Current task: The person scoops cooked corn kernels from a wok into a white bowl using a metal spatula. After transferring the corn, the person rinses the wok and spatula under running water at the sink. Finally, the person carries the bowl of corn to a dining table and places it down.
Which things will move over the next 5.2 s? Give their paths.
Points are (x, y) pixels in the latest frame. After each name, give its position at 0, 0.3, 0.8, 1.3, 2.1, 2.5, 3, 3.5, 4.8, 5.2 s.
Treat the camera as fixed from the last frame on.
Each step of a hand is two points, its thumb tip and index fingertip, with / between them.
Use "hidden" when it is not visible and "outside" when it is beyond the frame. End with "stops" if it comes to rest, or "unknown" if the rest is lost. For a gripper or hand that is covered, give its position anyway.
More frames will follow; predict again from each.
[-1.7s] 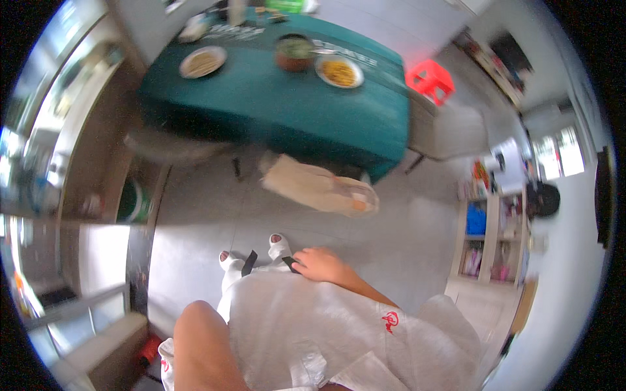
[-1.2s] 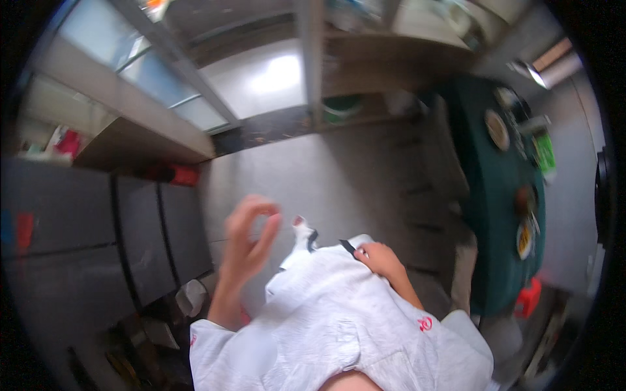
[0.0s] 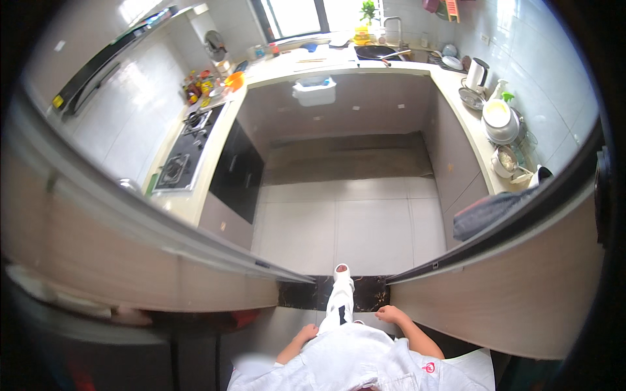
metal spatula with wooden handle: (393, 54) (393, 54) (393, 54) (393, 54) (393, 54) (386, 54) (394, 42) (382, 42) (380, 44) (386, 44)
left hand: (318, 328)/(316, 328) (322, 276)/(322, 278) (339, 231)/(339, 232) (347, 169)/(346, 172) (341, 131)/(340, 138) (346, 93)/(346, 97) (395, 70)/(394, 74) stops
right hand: (374, 315)/(378, 315) (389, 273)/(391, 274) (386, 206)/(384, 209) (406, 169)/(404, 173) (405, 51)/(407, 51) (401, 54)/(406, 60) (408, 39)/(414, 42) (394, 42)/(398, 44) (393, 45)/(397, 47) (398, 44)/(403, 47)

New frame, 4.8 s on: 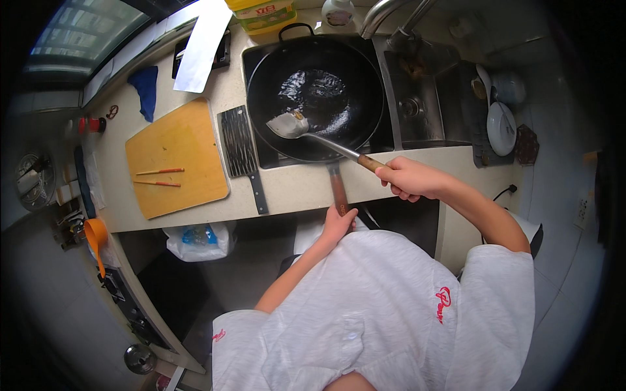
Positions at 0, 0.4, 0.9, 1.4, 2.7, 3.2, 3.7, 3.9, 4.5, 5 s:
metal spatula with wooden handle: (331, 145) (355, 115) (390, 101) (336, 91) (346, 100) (341, 120) (342, 123) (340, 127) (332, 127) (314, 160)
left hand: (357, 210)/(350, 208) (356, 209)/(349, 209) (359, 209)/(350, 217) (359, 209)/(351, 216) (358, 210)/(349, 216) (359, 211)/(350, 215) (359, 212)/(351, 216) (359, 211)/(351, 217) (361, 212)/(352, 216) (324, 192)/(334, 197)
right hand: (376, 170)/(386, 185) (398, 144)/(408, 147) (438, 124)/(435, 122) (388, 101)/(375, 86) (395, 116)/(388, 105) (394, 143)/(386, 136) (393, 153)/(387, 142) (391, 159)/(385, 147) (375, 169)/(372, 156) (336, 231)/(331, 205)

